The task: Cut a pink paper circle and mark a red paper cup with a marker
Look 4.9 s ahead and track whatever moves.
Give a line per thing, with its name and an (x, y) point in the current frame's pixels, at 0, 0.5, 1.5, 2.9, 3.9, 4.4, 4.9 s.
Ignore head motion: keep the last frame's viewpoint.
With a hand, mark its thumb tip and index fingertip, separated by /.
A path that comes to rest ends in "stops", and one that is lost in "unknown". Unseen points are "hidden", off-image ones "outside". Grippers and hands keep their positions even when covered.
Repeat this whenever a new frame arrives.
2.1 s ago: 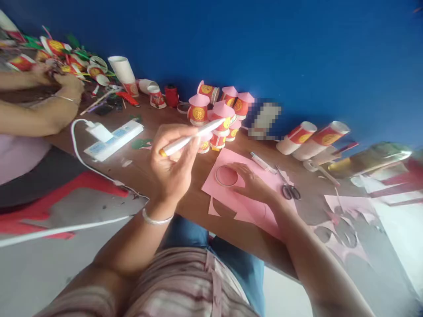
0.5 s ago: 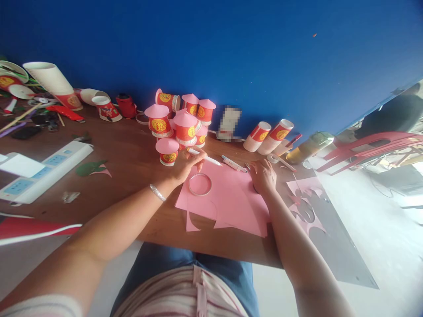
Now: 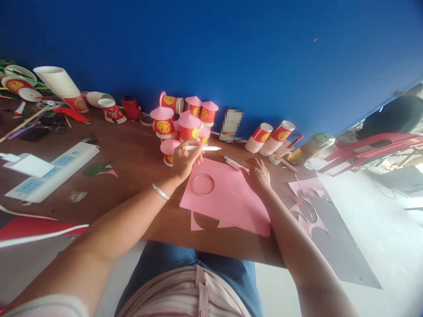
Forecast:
white marker with orange ends: (202, 148) (208, 157) (213, 158) (190, 134) (187, 148) (187, 151) (194, 152)
small white glue tube: (232, 163) (232, 163) (232, 163) (242, 156) (242, 194) stops
left hand: (206, 145)/(201, 148) (214, 155)/(208, 156) (215, 158)/(209, 158) (192, 133)/(188, 134) (187, 147)/(185, 146) (188, 149)/(186, 149) (198, 151)/(194, 151)
right hand: (241, 168)/(240, 164) (250, 169)/(245, 167) (223, 181)/(223, 168) (251, 161)/(245, 158) (195, 163)/(196, 166) (188, 162)/(186, 164) (210, 157)/(208, 159)

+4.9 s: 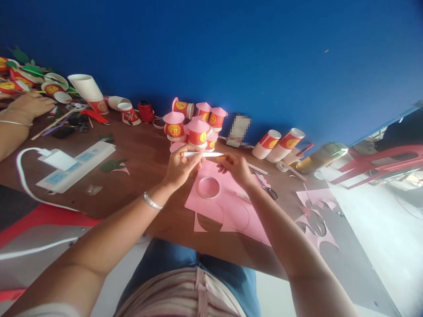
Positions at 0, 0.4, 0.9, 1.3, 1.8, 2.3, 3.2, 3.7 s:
white marker with orange ends: (202, 155) (228, 162) (227, 166) (235, 165) (240, 165) stops
paper cup rim ring: (208, 188) (208, 188) (208, 188) (208, 188) (208, 188) (208, 188) (209, 186) (183, 192)
left hand: (205, 154)/(201, 154) (227, 160)/(222, 160) (227, 166)/(224, 166) (223, 167)/(220, 152) (217, 170)/(220, 167) (217, 169)/(220, 169) (213, 169)/(214, 170) (180, 182)/(180, 184)
right hand: (216, 160)/(214, 162) (240, 168)/(237, 166) (237, 170)/(234, 169) (246, 167)/(243, 168) (241, 180)/(241, 179) (242, 177)/(242, 177) (222, 192)/(218, 196) (216, 198)/(209, 196)

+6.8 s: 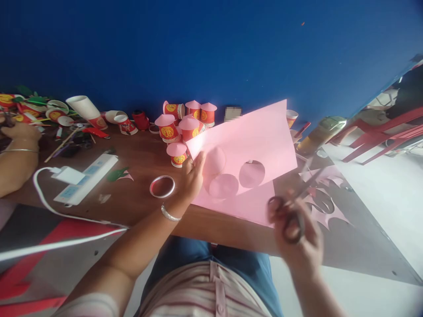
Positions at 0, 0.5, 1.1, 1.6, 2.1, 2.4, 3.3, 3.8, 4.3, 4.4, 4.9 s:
pink paper sheet with circular cutouts: (246, 148) (248, 144) (251, 139) (249, 137) (242, 137) (240, 137) (238, 140) (238, 140) (239, 141) (239, 142) (236, 150)
black-handled scissors: (292, 210) (233, 203) (227, 178) (232, 176) stops
right hand: (285, 221)/(279, 202) (227, 215)/(223, 198) (226, 187)/(219, 176) (230, 183)/(224, 180) (228, 184)/(223, 182) stops

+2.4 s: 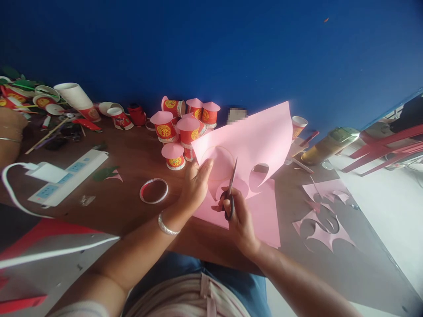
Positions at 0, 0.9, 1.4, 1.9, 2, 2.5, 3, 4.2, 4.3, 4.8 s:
pink paper sheet with circular cutouts: (247, 148) (245, 151) (245, 151) (246, 152) (246, 153) (241, 163) (240, 163) (239, 166) stops
left hand: (214, 157)/(212, 167) (211, 154)/(209, 163) (210, 153)/(209, 163) (209, 152)/(205, 163) (210, 153)/(202, 164) (213, 155)/(192, 171) (213, 155)/(193, 170) unknown

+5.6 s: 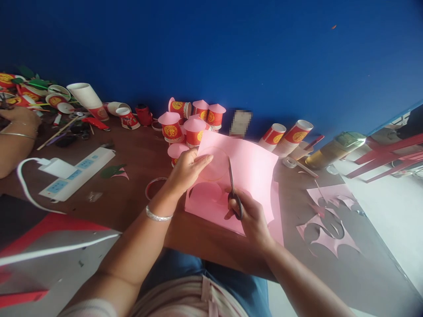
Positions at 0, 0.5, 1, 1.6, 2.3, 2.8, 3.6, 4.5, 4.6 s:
pink paper sheet with circular cutouts: (240, 170) (243, 171) (242, 171) (239, 175) (242, 179) (249, 183) stops
black-handled scissors: (233, 189) (236, 190) (237, 196) (256, 208) (243, 195) stops
left hand: (216, 155)/(194, 163) (216, 157)/(196, 164) (216, 156)/(200, 165) (216, 157)/(204, 163) (220, 158)/(205, 165) (229, 169)/(215, 172) (228, 170)/(214, 174) stops
right hand: (229, 195)/(223, 194) (232, 196)/(226, 193) (240, 198)/(226, 199) (264, 211)/(244, 214) (247, 197)/(233, 201) (242, 198)/(234, 200) stops

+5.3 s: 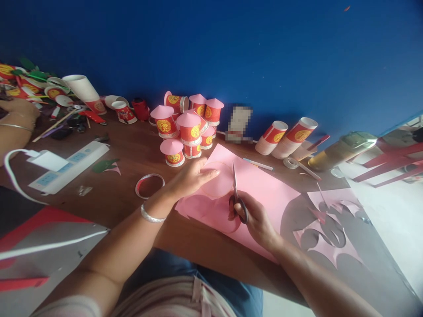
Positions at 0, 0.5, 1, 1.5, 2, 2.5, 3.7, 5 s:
pink paper sheet with circular cutouts: (243, 187) (242, 187) (240, 187) (237, 192) (241, 206) hidden (234, 203) (229, 207)
left hand: (221, 171)/(207, 173) (219, 170)/(205, 173) (221, 171)/(204, 173) (220, 172)/(205, 174) (209, 149)/(216, 155) unknown
right hand: (235, 201)/(229, 203) (236, 201)/(230, 203) (238, 202)/(233, 207) (238, 203)/(238, 213) (247, 196)/(239, 210) (239, 200)/(231, 200) (240, 198)/(232, 194) (240, 196)/(233, 195)

